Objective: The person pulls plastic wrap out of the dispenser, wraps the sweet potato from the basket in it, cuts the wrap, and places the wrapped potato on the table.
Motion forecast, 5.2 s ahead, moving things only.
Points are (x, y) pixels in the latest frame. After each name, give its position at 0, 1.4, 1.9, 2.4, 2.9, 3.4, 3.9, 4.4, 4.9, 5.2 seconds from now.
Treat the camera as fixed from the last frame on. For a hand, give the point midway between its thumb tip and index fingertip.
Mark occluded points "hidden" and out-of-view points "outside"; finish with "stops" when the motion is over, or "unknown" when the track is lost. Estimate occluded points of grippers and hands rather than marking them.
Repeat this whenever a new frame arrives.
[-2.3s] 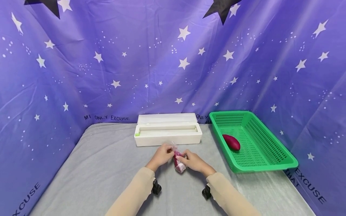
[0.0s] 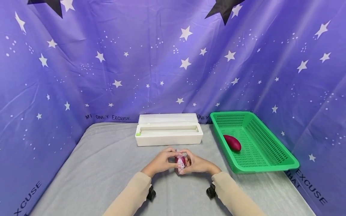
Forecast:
plastic-wrapped purple sweet potato: (181, 163) (180, 162) (180, 163) (180, 162) (179, 161) (178, 156) (178, 153) (178, 155) (178, 151) (175, 151)
left hand: (184, 162) (181, 165) (183, 163) (179, 162) (180, 165) (176, 156) (175, 152) stops
right hand: (182, 163) (188, 170) (187, 152) (187, 158) (188, 161) (185, 158) (186, 155) (184, 158) (183, 154) (182, 155)

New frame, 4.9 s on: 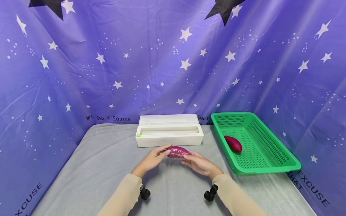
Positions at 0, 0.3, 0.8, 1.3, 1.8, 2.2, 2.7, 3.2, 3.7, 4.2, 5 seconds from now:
plastic-wrapped purple sweet potato: (178, 152) (175, 153) (170, 150) (167, 151) (153, 151) (138, 151) (125, 150) (119, 154) stops
left hand: (173, 150) (174, 152) (168, 150) (164, 151) (149, 152) (134, 151) (118, 151) (111, 154) (111, 157) (112, 156) (110, 154)
right hand: (184, 155) (182, 156) (183, 152) (177, 154) (163, 153) (149, 152) (136, 153) (130, 158) stops

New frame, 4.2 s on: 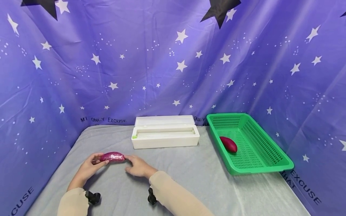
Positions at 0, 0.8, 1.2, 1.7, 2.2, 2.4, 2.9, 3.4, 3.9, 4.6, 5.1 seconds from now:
left hand: (107, 158) (105, 156) (106, 157) (105, 156) (104, 154) (106, 150) (124, 141) (138, 136) (143, 137) stops
right hand: (126, 163) (126, 162) (127, 163) (127, 161) (132, 159) (136, 155) (154, 142) (176, 133) (190, 133) (194, 134) (194, 134)

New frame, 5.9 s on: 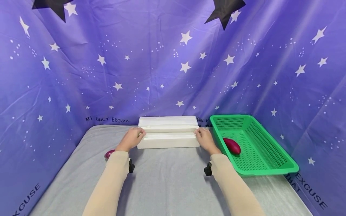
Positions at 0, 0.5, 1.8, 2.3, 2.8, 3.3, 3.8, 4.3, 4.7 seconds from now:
clear plastic wrap sheet: (170, 134) (170, 132) (170, 126) (171, 124) (171, 121) (171, 119) (172, 117) (172, 115) (173, 118)
left hand: (147, 135) (147, 131) (143, 122) (143, 117) (141, 113) (139, 109) (138, 107) (137, 103) (137, 108)
right hand: (198, 133) (199, 128) (203, 120) (207, 115) (208, 111) (209, 107) (212, 104) (214, 100) (216, 106)

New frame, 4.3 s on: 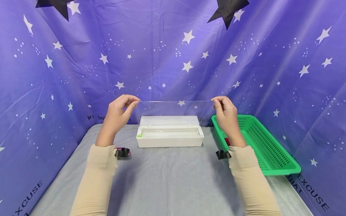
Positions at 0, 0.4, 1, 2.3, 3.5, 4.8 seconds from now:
clear plastic wrap sheet: (174, 114) (175, 118) (175, 122) (174, 141) (173, 158) (173, 168)
left hand: (139, 102) (139, 107) (140, 113) (147, 132) (146, 172) (146, 183)
right hand: (217, 100) (218, 106) (218, 113) (209, 130) (206, 168) (205, 184)

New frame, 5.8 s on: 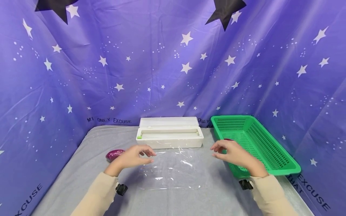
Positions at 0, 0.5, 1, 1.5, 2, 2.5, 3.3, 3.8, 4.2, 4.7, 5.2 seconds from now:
bare purple sweet potato: (229, 140) (229, 140) (229, 140) (229, 140) (233, 147) (234, 146) (236, 139) (229, 137) (219, 136) (207, 141) (198, 143)
left hand: (156, 159) (167, 156) (174, 157) (180, 159) (186, 159) (190, 157) (195, 153) (199, 146) (202, 142) (203, 138) (199, 140)
right hand: (215, 155) (226, 141) (233, 136) (236, 140) (238, 146) (240, 146) (242, 138) (235, 134) (226, 134) (215, 140) (207, 142)

